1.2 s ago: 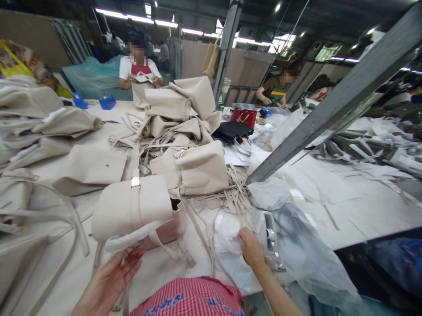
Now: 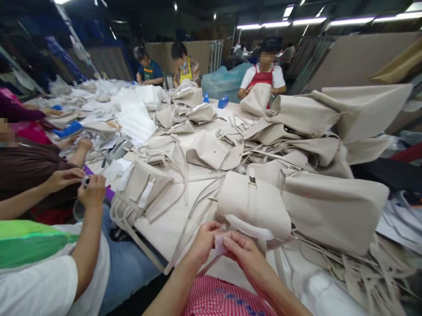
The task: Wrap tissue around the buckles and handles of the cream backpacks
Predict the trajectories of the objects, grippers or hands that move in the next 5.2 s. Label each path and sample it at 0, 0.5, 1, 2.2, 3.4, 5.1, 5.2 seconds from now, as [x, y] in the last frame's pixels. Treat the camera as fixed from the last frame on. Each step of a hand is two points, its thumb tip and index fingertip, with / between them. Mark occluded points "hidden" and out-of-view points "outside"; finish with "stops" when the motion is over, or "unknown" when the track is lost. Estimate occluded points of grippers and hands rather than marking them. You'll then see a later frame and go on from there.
small white tissue piece: [220, 244] [227, 241] [225, 231] [222, 232] stops
right hand: [222, 238]/[218, 248] [229, 236]/[227, 244] [229, 227]/[225, 225] [225, 229]/[224, 230] [222, 226]/[222, 229] [224, 227]/[226, 235] [225, 226]/[226, 235]

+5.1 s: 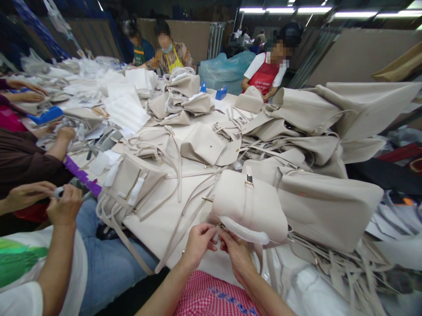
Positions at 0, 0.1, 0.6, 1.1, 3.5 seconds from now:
left hand: [220, 229]/[219, 232] [220, 230]/[220, 230] [222, 233]/[215, 238] [221, 233]/[216, 236] [233, 231]/[224, 231]
right hand: [219, 229]/[220, 237] [220, 229]/[220, 237] [220, 226]/[219, 233] [219, 227]/[220, 227] outside

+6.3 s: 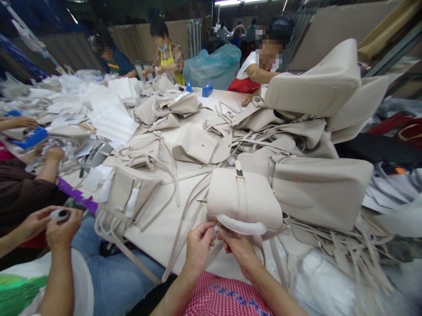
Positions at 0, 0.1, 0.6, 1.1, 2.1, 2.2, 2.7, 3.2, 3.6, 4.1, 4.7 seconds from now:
cream backpack with wrapped handle: [243, 204] [243, 204] [243, 205] [245, 208] [242, 208] [242, 208] [235, 221] [248, 262] [245, 282] [243, 255] [240, 241]
left hand: [214, 228]/[216, 224] [214, 229]/[217, 224] [217, 232]/[210, 231] [217, 234]/[210, 234] [210, 240]/[208, 240] [216, 253]/[216, 257] [234, 223]/[231, 213] [236, 205]/[223, 220] [272, 213]/[232, 224] [250, 195]/[239, 195] [239, 199]/[231, 198]
right hand: [217, 228]/[217, 232] [217, 227]/[217, 230] [220, 235]/[217, 227] [217, 230]/[215, 232] [250, 253]/[244, 256] [289, 221]/[280, 218] [254, 242]/[249, 232] unknown

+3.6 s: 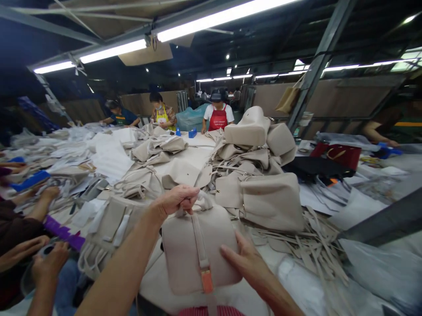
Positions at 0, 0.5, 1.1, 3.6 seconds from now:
cream backpack with wrapped handle: [200, 248] [209, 247] [206, 237] [205, 242]
left hand: [201, 190]/[187, 203] [211, 198]/[206, 201] [202, 201]/[200, 204] unknown
right hand: [222, 244]/[218, 229] [224, 229]/[220, 223] [267, 240]/[257, 235] [202, 234]/[210, 230]

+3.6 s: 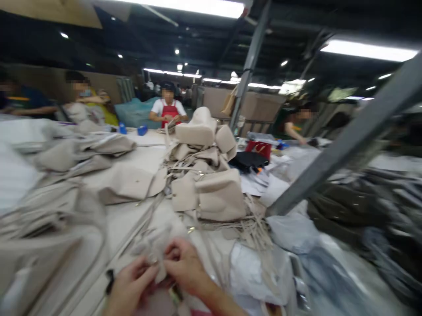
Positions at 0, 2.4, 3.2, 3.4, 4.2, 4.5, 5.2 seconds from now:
cream strap tag with metal charm: [160, 266] [164, 266] [154, 276] [157, 281] [152, 279] [152, 276] [150, 286]
right hand: [149, 271]/[161, 260] [158, 269]/[160, 265] [152, 274]/[163, 270] [156, 276]/[172, 274] [162, 280]/[151, 287] [158, 283]/[149, 289] [159, 298]/[162, 295]

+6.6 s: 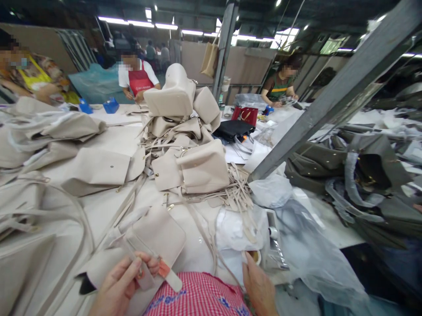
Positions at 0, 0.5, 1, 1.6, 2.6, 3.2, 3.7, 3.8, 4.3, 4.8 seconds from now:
cream strap tag with metal charm: [143, 270] [145, 265] [144, 266] [139, 276] [113, 293] [119, 292] [125, 290] [125, 286] [142, 266] [138, 263]
large white tissue sheet: [232, 263] [234, 264] [230, 262] [208, 249] [107, 288] [110, 295] [117, 291] [117, 287] [136, 269] [133, 271]
left hand: [144, 259]/[149, 259] [146, 255]/[152, 256] [147, 254]/[152, 256] [138, 265]/[145, 265] [108, 283]/[117, 300] [115, 280]/[105, 269] [122, 258]/[132, 254] [123, 256]/[131, 252] [124, 249]/[128, 238] [121, 249]/[125, 238]
right hand: [246, 265]/[243, 255] [247, 266]/[243, 265] [239, 269]/[236, 275] [218, 240]/[212, 236] [124, 266]/[121, 280] [111, 286]/[117, 272] [118, 285]/[125, 256] [122, 287]/[129, 252] [146, 269]/[154, 248] unknown

